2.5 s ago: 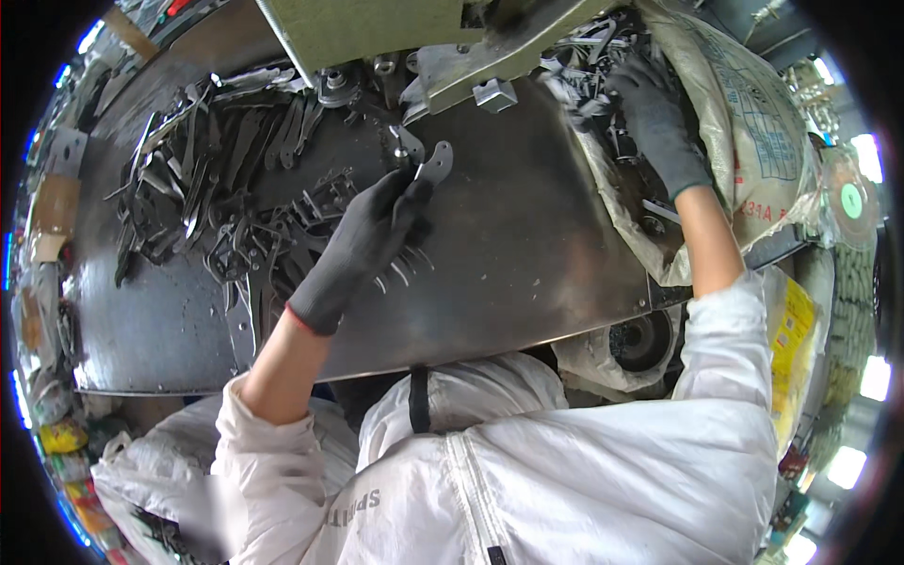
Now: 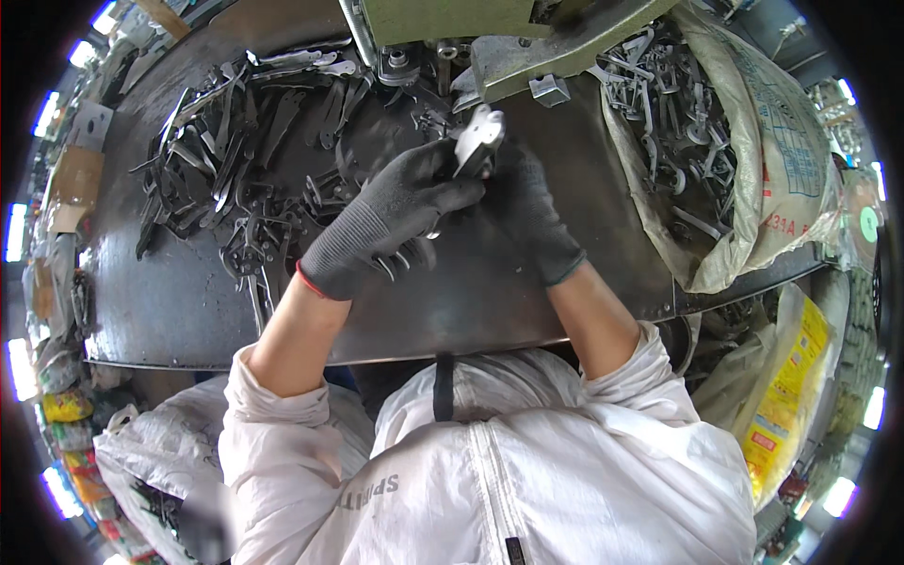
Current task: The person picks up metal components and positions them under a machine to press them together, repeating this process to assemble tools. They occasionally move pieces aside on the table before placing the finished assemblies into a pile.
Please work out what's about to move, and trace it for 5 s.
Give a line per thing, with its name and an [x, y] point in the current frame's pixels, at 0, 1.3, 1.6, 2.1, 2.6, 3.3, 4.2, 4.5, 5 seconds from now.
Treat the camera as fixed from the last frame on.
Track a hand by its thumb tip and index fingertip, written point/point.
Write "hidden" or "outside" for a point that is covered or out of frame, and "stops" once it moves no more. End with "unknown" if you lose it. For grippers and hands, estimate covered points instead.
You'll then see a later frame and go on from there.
steel plier lever handle: [469, 161] [422, 173] [427, 172] [440, 185] hidden hidden [390, 236] stops
steel plier body with jaw: [489, 136] [457, 132] [465, 137] [465, 146] hidden hidden hidden hidden hidden
steel plier lever handle: hidden hidden hidden hidden [476, 140] [404, 155] [417, 139] [419, 135] [432, 146]
steel plier body with jaw: hidden hidden hidden hidden hidden [586, 100] [559, 148] [510, 139] [463, 138]
left hand: [465, 198]/[464, 179] [369, 122]/[367, 113] [245, 152]/[233, 141] [267, 136]/[255, 119] [459, 181]/[456, 165] [405, 162]/[408, 182] [414, 152]/[423, 157] [414, 144]/[427, 148] [427, 151]/[436, 156]
right hand: [477, 160]/[464, 136] [472, 153]/[468, 143] [471, 150]/[470, 141] [476, 164]/[472, 156] [542, 68]/[545, 70] [580, 95]/[599, 87] [560, 116]/[533, 104] [509, 129]/[495, 121] [470, 151]/[463, 134]

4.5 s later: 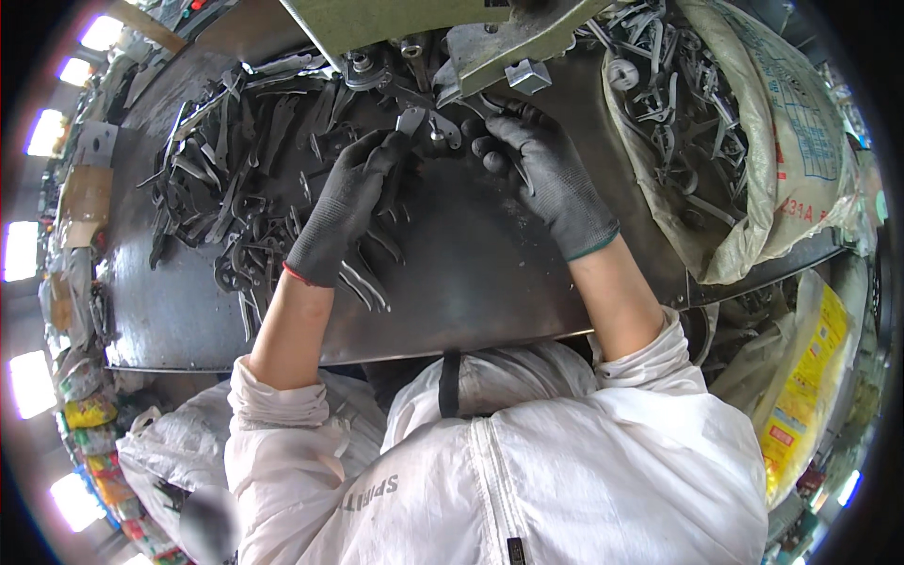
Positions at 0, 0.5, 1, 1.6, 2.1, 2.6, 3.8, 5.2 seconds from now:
steel plier lever handle: [404, 133] [421, 142] [411, 170] [450, 185] hidden hidden hidden hidden
steel plier body with jaw: [497, 130] [451, 132] [449, 129] [469, 146] hidden hidden hidden hidden
steel plier lever handle: hidden hidden hidden hidden [454, 160] [379, 164] [411, 142] hidden
steel plier body with jaw: hidden hidden hidden hidden hidden [640, 95] [449, 138] hidden
left hand: [399, 143]/[414, 146] [416, 148]/[428, 152] [267, 135]/[266, 127] [233, 123]/[223, 127] [447, 183]/[447, 168] [381, 160]/[393, 179] [408, 150]/[414, 155] [440, 184]/[439, 178]
right hand: [495, 119]/[481, 112] [459, 145]/[451, 127] [459, 144]/[454, 132] [475, 160]/[467, 153] [594, 127]/[569, 114] [656, 98]/[644, 81] [450, 142]/[442, 135] [622, 107]/[624, 82]

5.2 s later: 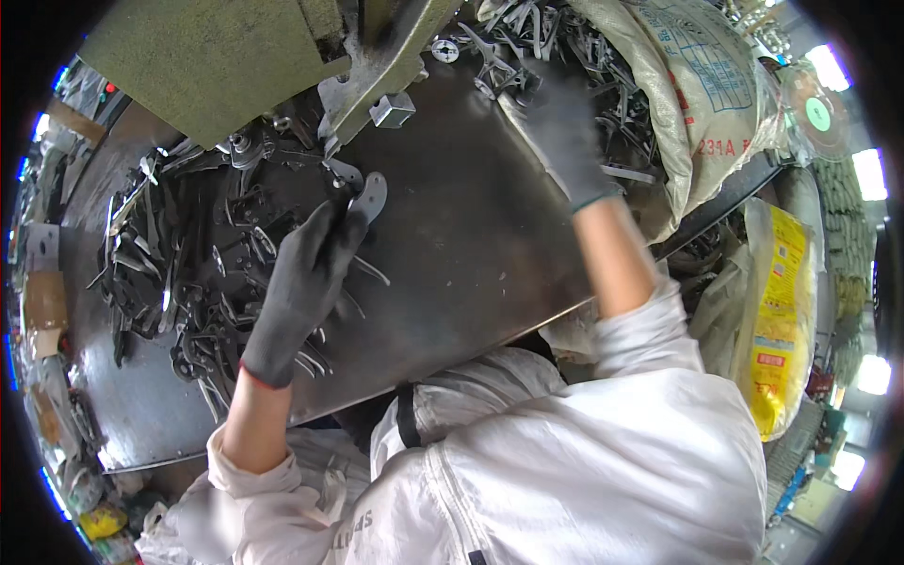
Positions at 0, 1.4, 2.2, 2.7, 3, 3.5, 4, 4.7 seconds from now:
steel plier lever handle: [366, 205] [334, 211] [368, 222] [332, 295] [313, 338] stops
steel plier body with jaw: hidden [360, 180] [375, 191] [344, 267] [327, 319] stops
steel plier lever handle: hidden hidden [185, 193] [399, 207] [357, 212] [318, 198] [323, 182] [326, 183]
steel plier body with jaw: hidden hidden hidden hidden [578, 147] [396, 170] [361, 164] [363, 164]
left hand: [355, 225]/[355, 219] [279, 168]/[275, 162] [188, 217]/[182, 209] [395, 264]/[399, 223] [350, 255]/[347, 235] [322, 193]/[335, 192] [325, 184]/[345, 185] [326, 180]/[346, 190]
right hand: [528, 105]/[526, 79] [371, 176]/[368, 175] [376, 190]/[374, 188] [491, 115]/[479, 122] [600, 128]/[587, 120] [387, 155]/[376, 144] [364, 170]/[361, 161] [366, 168]/[366, 161]

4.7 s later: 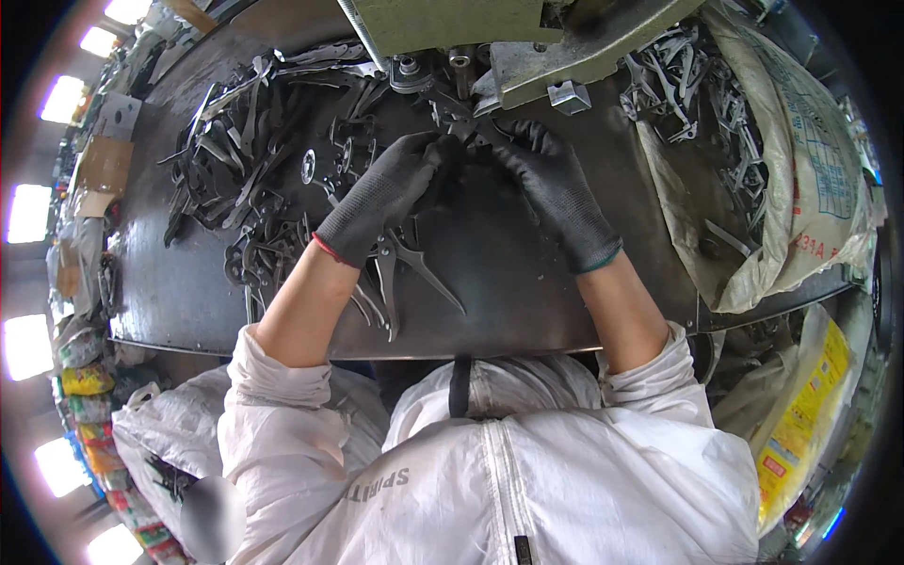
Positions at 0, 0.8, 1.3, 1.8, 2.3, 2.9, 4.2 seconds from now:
steel plier lever handle: [452, 143] [453, 145] [413, 180] [475, 194] [434, 192] hidden hidden
steel plier body with jaw: [493, 137] [491, 142] [452, 140] [500, 156] [474, 174] [474, 174] hidden
steel plier lever handle: hidden hidden hidden [291, 101] [341, 123] [420, 161] [454, 188]
steel plier body with jaw: hidden hidden hidden hidden hidden [649, 82] [486, 150]
left hand: [452, 141]/[465, 157] [455, 148]/[468, 160] [273, 144]/[280, 130] [274, 94]/[287, 89] [335, 142]/[359, 128] [442, 170]/[435, 165] [288, 146]/[292, 127]
right hand: [494, 142]/[492, 135] [485, 149]/[484, 140] [462, 152]/[459, 148] [500, 168]/[496, 165] [579, 98]/[589, 74] [660, 114]/[665, 95] [489, 159]/[484, 156]

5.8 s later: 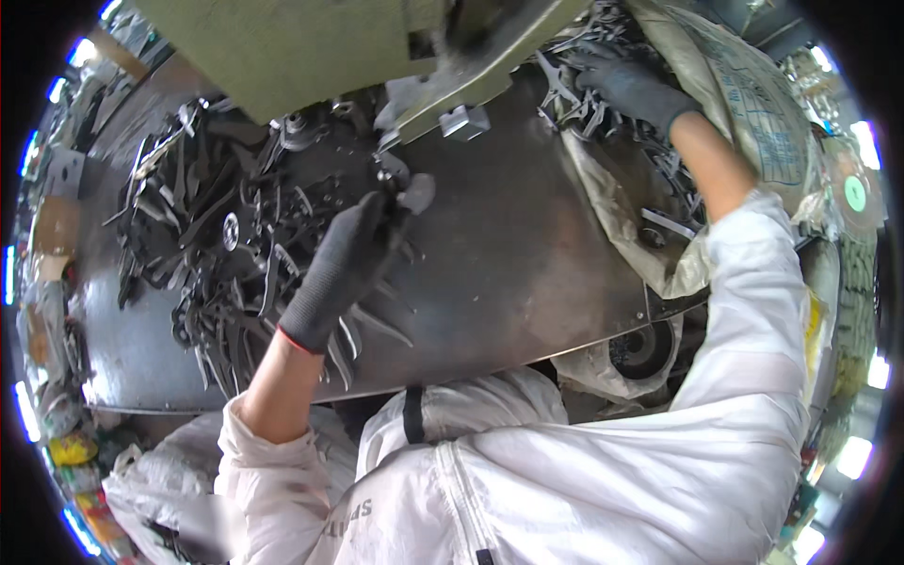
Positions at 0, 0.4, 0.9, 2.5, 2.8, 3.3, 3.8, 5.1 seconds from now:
steel plier lever handle: [411, 202] [358, 180] [357, 219] hidden hidden hidden hidden hidden
steel plier body with jaw: hidden [414, 151] [396, 179] hidden hidden hidden hidden hidden
steel plier lever handle: hidden hidden hidden [354, 196] [358, 183] [353, 192] [348, 216] hidden
steel plier body with jaw: hidden hidden hidden hidden [438, 160] [397, 180] [387, 175] hidden
left hand: [393, 216]/[386, 221] [352, 188]/[365, 190] [330, 188]/[329, 177] [359, 200]/[374, 207] [352, 182]/[370, 191] [346, 191]/[343, 193] [210, 193]/[202, 186] [354, 220]/[362, 224]
right hand: [592, 86]/[568, 77] [417, 153]/[410, 148] [397, 186]/[393, 185] [520, 75]/[502, 67] [423, 146]/[418, 141] [389, 181]/[384, 180] [388, 174]/[387, 171] [508, 84]/[507, 78]

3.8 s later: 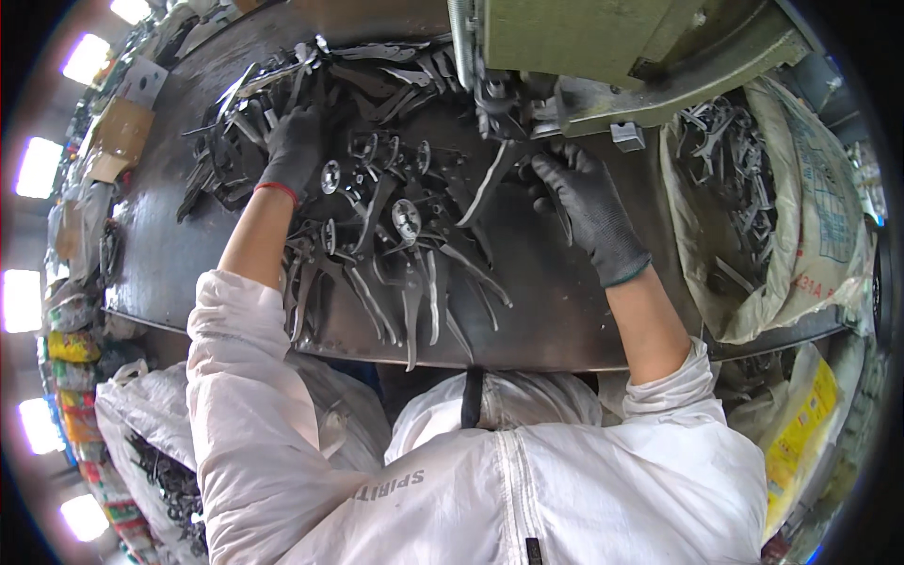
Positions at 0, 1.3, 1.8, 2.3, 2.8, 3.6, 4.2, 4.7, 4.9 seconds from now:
steel plier lever handle: hidden [505, 162] [509, 155] [503, 151] [507, 154] [501, 164] [527, 200] [524, 208] [511, 204]
steel plier body with jaw: hidden [629, 112] [562, 153] [552, 152] [549, 156] [540, 159] [542, 163] [544, 170] [540, 162]
left hand: [329, 122]/[321, 113] [505, 187]/[504, 194] [503, 163]/[513, 166] [497, 159]/[505, 164] [510, 158]/[513, 165] [505, 159]/[505, 164] [374, 138]/[372, 131] [261, 172]/[259, 139] [247, 159]/[245, 138]
right hand: [540, 158]/[535, 156] [636, 115]/[636, 110] [566, 157]/[560, 154] [552, 155]/[546, 146] [549, 161]/[543, 156] [543, 155]/[536, 153] [550, 170]/[542, 160] stops

